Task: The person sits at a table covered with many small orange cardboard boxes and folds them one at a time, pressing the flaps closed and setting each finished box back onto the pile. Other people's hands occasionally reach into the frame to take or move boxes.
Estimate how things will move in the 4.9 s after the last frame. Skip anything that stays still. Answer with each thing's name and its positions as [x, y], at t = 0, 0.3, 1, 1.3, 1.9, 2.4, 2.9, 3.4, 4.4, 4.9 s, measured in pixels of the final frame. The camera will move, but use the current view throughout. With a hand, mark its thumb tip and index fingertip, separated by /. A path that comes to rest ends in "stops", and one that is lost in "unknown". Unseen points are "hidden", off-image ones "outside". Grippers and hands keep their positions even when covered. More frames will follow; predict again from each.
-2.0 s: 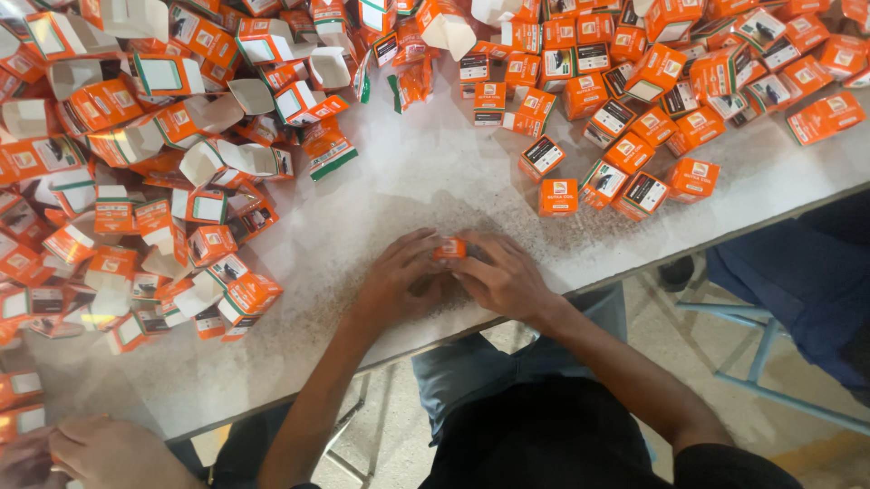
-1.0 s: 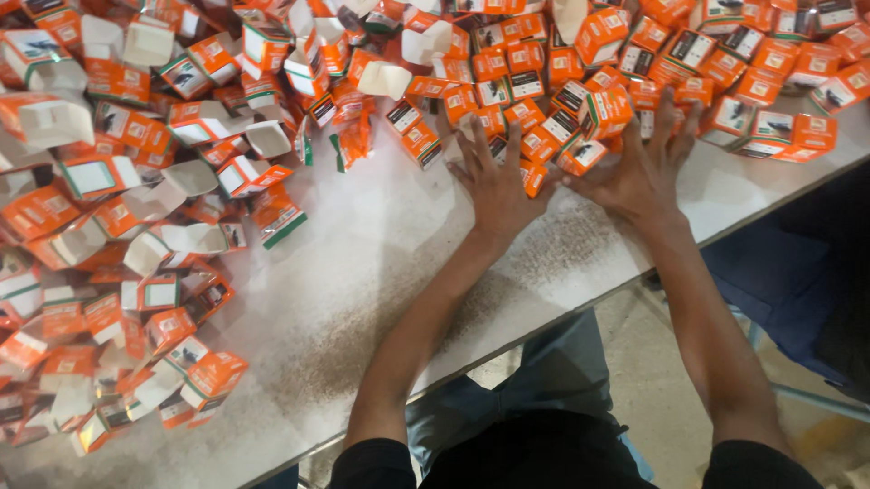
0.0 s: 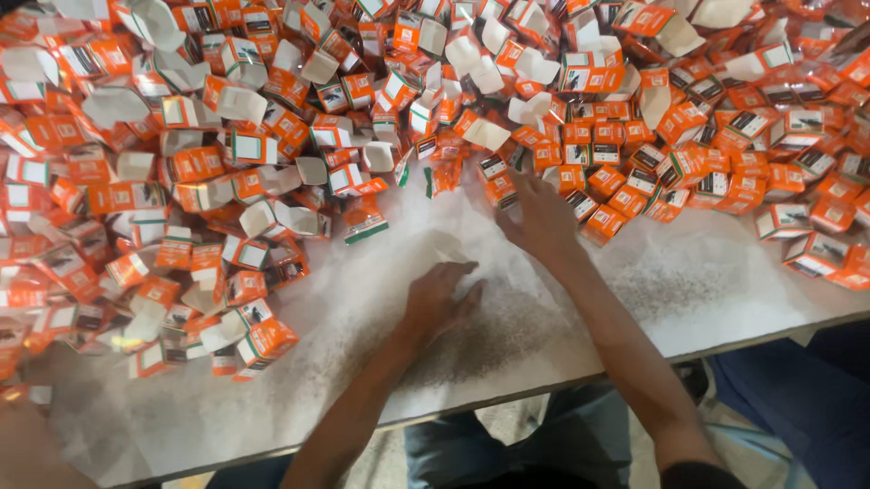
small orange cardboard box: [498, 182] [477, 241] [546, 214] stops
small orange cardboard box: hidden hidden hidden [434, 273] [415, 251] [455, 277] [466, 283] stops
orange plastic pouch: hidden hidden hidden hidden [463, 320] [469, 283] [466, 279] hidden hidden hidden
left hand: [479, 286]/[473, 266] [414, 261]/[404, 243] [440, 269]/[431, 259] [450, 282]/[418, 234] [426, 267]/[399, 228] [466, 307]/[454, 263] [468, 308]/[456, 258] [471, 303]/[459, 258] [462, 301]/[441, 254] [460, 304]/[449, 266]
right hand: [500, 209]/[511, 170] [477, 256]/[476, 222] [565, 165]/[582, 147] [451, 252]/[445, 246] [462, 327]/[463, 317] [456, 287]/[462, 266] [476, 291]/[468, 280] [470, 285]/[464, 267] [468, 309]/[457, 274] [473, 303]/[465, 270]

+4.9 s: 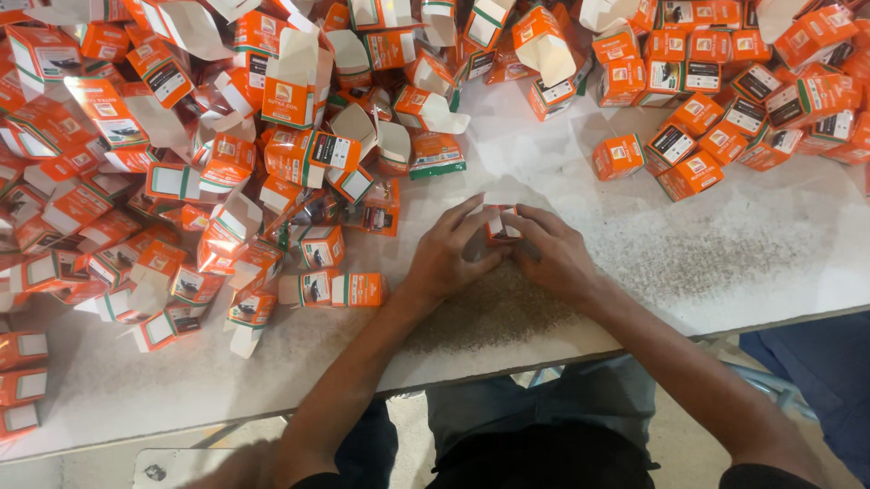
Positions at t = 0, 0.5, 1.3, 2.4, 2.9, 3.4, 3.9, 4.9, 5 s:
small orange cardboard box: [502, 225] [504, 229] [498, 226] [613, 181] stops
small orange cardboard box: [356, 289] [356, 289] [356, 289] [385, 301] [442, 297] [515, 243] [507, 254] [514, 243] [516, 240]
orange plastic pouch: [377, 208] [377, 208] [377, 208] hidden [604, 263] [569, 238] [524, 230] [528, 248] hidden
left hand: [500, 254]/[492, 211] [496, 248]/[502, 228] [494, 254]/[497, 237] [404, 312]/[387, 281] [448, 303]/[419, 261] [524, 267]/[517, 212] [528, 274]/[516, 200] [534, 272]/[525, 208] [533, 270]/[528, 206]
right hand: [513, 252]/[508, 215] [510, 253]/[507, 229] [508, 247]/[507, 232] [370, 229]/[347, 197] [595, 275]/[593, 237] [558, 254]/[596, 209] [526, 246]/[541, 213] [540, 253]/[539, 242] [528, 237]/[539, 237]

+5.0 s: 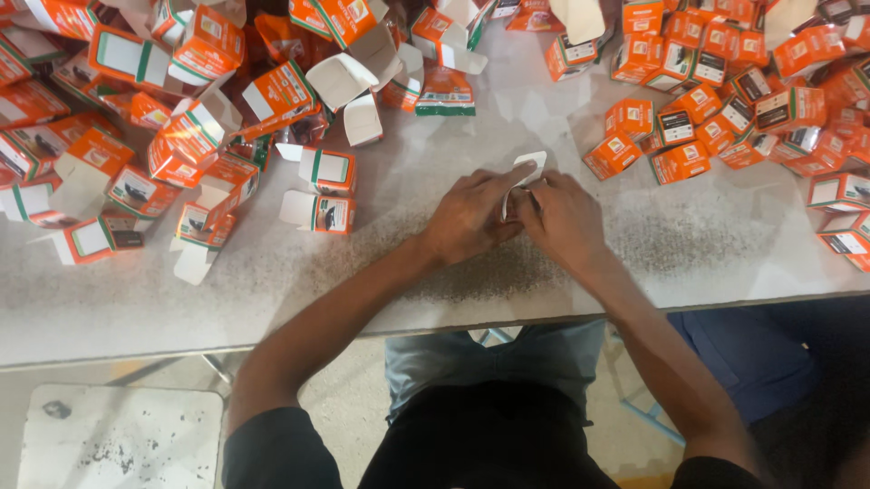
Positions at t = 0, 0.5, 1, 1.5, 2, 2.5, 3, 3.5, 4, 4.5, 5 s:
small orange cardboard box: [521, 194] [527, 198] [522, 201] [529, 216] [518, 217] [514, 221] [513, 222] [571, 196] [699, 203] stops
small orange cardboard box: hidden hidden hidden hidden hidden [537, 140] [537, 140] [537, 140] [532, 192] [515, 224] [517, 226]
left hand: [521, 231]/[533, 163] [518, 237]/[524, 166] [510, 229]/[522, 190] [509, 236]/[517, 221] [501, 242]/[521, 217] [492, 248]/[509, 228] [499, 246]/[515, 219] [495, 215]/[496, 156] [481, 196]/[466, 127] [508, 246]/[512, 186] [501, 246]/[513, 195]
right hand: [518, 199]/[527, 201] [506, 246]/[523, 195] [526, 228]/[539, 196] [531, 231]/[541, 231] [524, 235]/[530, 213] [522, 238]/[519, 225] [525, 241]/[522, 227] [574, 227]/[580, 210] [516, 173]/[508, 153] [462, 86]/[460, 49] outside

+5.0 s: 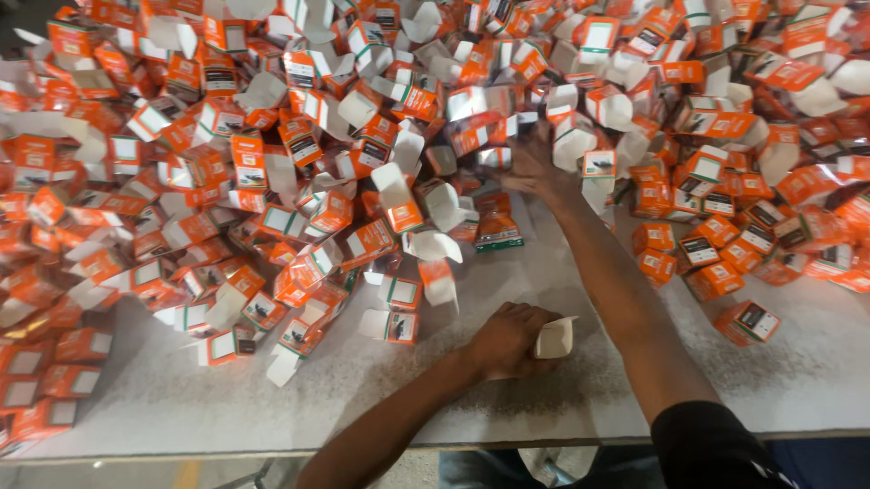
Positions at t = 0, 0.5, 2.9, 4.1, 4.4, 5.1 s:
small orange cardboard box: [553, 338] [549, 332] [555, 339] [576, 354] [575, 356] [570, 348]
orange plastic pouch: hidden hidden hidden [598, 353] [580, 362] hidden
left hand: [554, 368]/[559, 319] [551, 368]/[557, 320] [546, 386]/[561, 340] [582, 395]/[577, 343] [571, 399]/[580, 344] [577, 387]/[578, 325]
right hand: [458, 172]/[479, 125] [485, 141]/[513, 73] [527, 169]/[540, 145] [588, 388]/[594, 357] [574, 396]/[566, 369] [555, 404]/[568, 351]

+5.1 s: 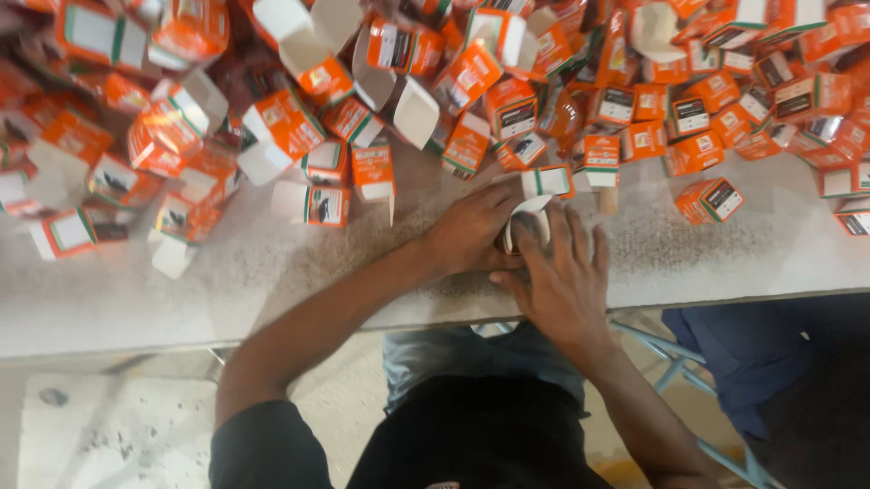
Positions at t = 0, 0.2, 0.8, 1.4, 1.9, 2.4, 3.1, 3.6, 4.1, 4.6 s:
small orange cardboard box: [526, 228] [523, 225] [515, 220] [518, 219] [515, 230] [514, 229] [546, 245] [836, 282] stops
small orange cardboard box: [546, 182] [546, 182] [546, 182] [546, 182] [546, 182] [546, 182] [546, 182] [522, 200] [500, 207] [523, 228]
orange plastic pouch: hidden hidden hidden hidden hidden hidden hidden hidden [632, 133] [532, 239]
left hand: [522, 260]/[534, 194] [513, 266]/[526, 196] [513, 254]/[511, 199] [505, 249]/[516, 221] [500, 252]/[503, 229] [511, 250]/[523, 230] [502, 238]/[521, 208] [479, 207]/[480, 185] [484, 227]/[493, 210] [511, 249]/[529, 177]
right hand: [499, 279]/[520, 225] [495, 275]/[516, 223] [520, 261]/[529, 222] [517, 255]/[523, 222] [532, 253]/[541, 254] [530, 245]/[536, 233] [548, 262]/[565, 258] [548, 147]/[575, 104] [620, 151]/[653, 127] [556, 243]/[567, 245]

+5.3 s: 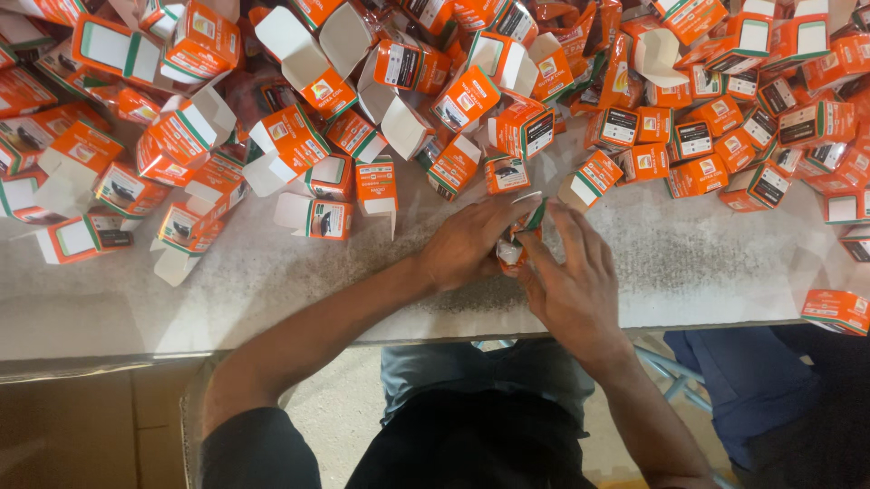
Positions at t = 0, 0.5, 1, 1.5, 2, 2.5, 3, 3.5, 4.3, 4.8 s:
small orange cardboard box: [514, 244] [516, 232] [519, 227] [522, 231] [526, 220] [527, 208] [527, 230] [529, 228] [615, 218] [713, 235]
small orange cardboard box: [594, 179] [594, 179] [594, 179] [594, 179] [594, 179] [594, 179] [594, 179] [594, 179] [594, 179] [545, 220]
left hand: [511, 272]/[532, 198] [511, 262]/[536, 185] [517, 263]/[536, 193] [513, 258]/[545, 199] [523, 250]/[526, 195] [515, 241]/[528, 201] [505, 248]/[513, 229] [511, 246]/[518, 233] [482, 275]/[524, 254] [527, 279]/[518, 180]
right hand: [512, 268]/[521, 230] [508, 259]/[546, 207] [522, 259]/[524, 224] [526, 232]/[533, 212] [525, 223]/[529, 206] [524, 243]/[529, 216] [535, 253]/[541, 251] [530, 244]/[537, 231] [599, 236]/[626, 216] [535, 219]/[561, 185]

